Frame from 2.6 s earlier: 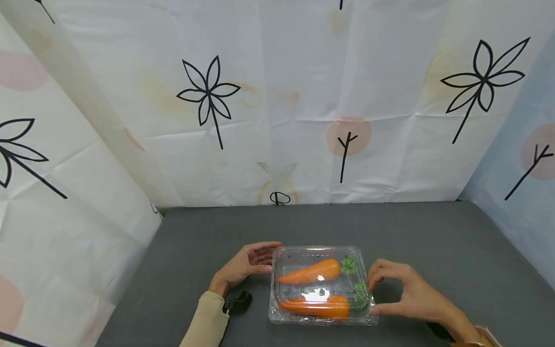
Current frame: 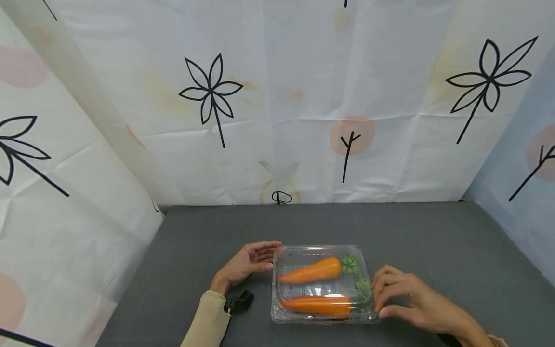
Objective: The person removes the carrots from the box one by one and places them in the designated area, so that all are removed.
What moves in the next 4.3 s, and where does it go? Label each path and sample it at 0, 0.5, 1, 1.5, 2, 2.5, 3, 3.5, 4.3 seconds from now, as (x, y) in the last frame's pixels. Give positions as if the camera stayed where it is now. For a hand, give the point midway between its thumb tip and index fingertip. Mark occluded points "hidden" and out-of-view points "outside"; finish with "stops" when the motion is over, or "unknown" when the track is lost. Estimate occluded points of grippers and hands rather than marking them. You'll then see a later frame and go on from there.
clear plastic clamshell box: (323, 283) (323, 279) (321, 269) stops
right hand: (379, 315) (376, 273) (366, 220) (357, 220) (355, 228) (352, 234) (354, 234) (338, 253) (321, 275)

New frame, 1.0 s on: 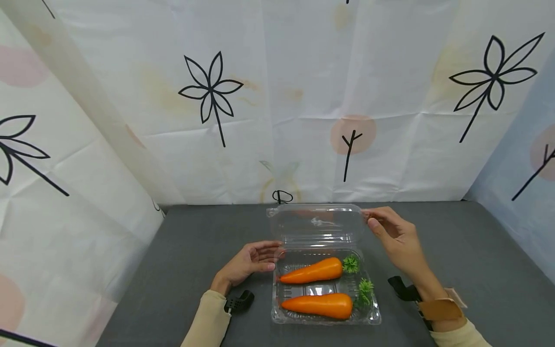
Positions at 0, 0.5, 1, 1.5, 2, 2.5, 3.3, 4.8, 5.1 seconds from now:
orange carrot with green top: (319, 271) (319, 271) (319, 271) (319, 271) (319, 271) (319, 271) (321, 275) (381, 216) (409, 212)
right hand: (367, 220) (359, 220) (356, 228) (354, 234) (355, 234) (339, 253) (322, 275) (384, 221) (410, 216)

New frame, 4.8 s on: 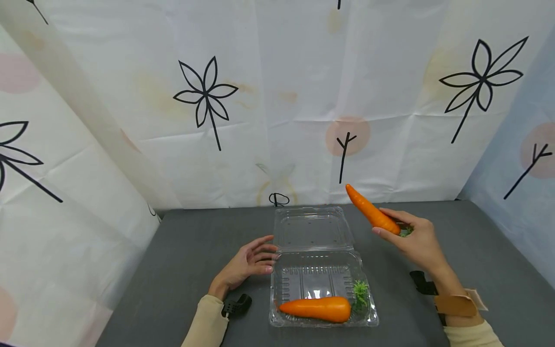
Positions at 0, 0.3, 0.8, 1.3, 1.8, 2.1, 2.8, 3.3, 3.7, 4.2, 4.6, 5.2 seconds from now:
orange carrot with green top: (376, 216) (404, 212) (423, 223) (424, 230) (422, 231) stops
right hand: (379, 222) (405, 216) (426, 226) (430, 235) (430, 235) (428, 233) (400, 228) (357, 241) (336, 268) (324, 294) (323, 302) (321, 308)

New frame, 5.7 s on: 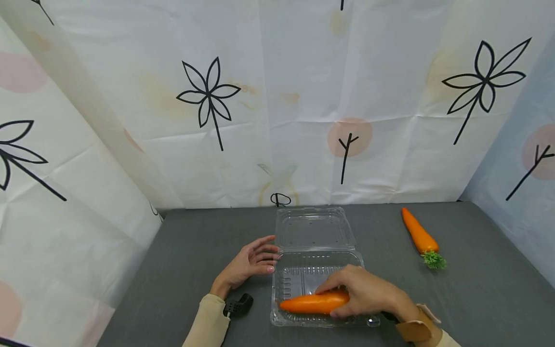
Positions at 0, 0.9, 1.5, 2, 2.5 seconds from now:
orange carrot with green top: (323, 303) (365, 234) (379, 232) (381, 240) (382, 240)
right hand: (321, 307) (365, 234) (378, 230) (379, 238) (380, 239)

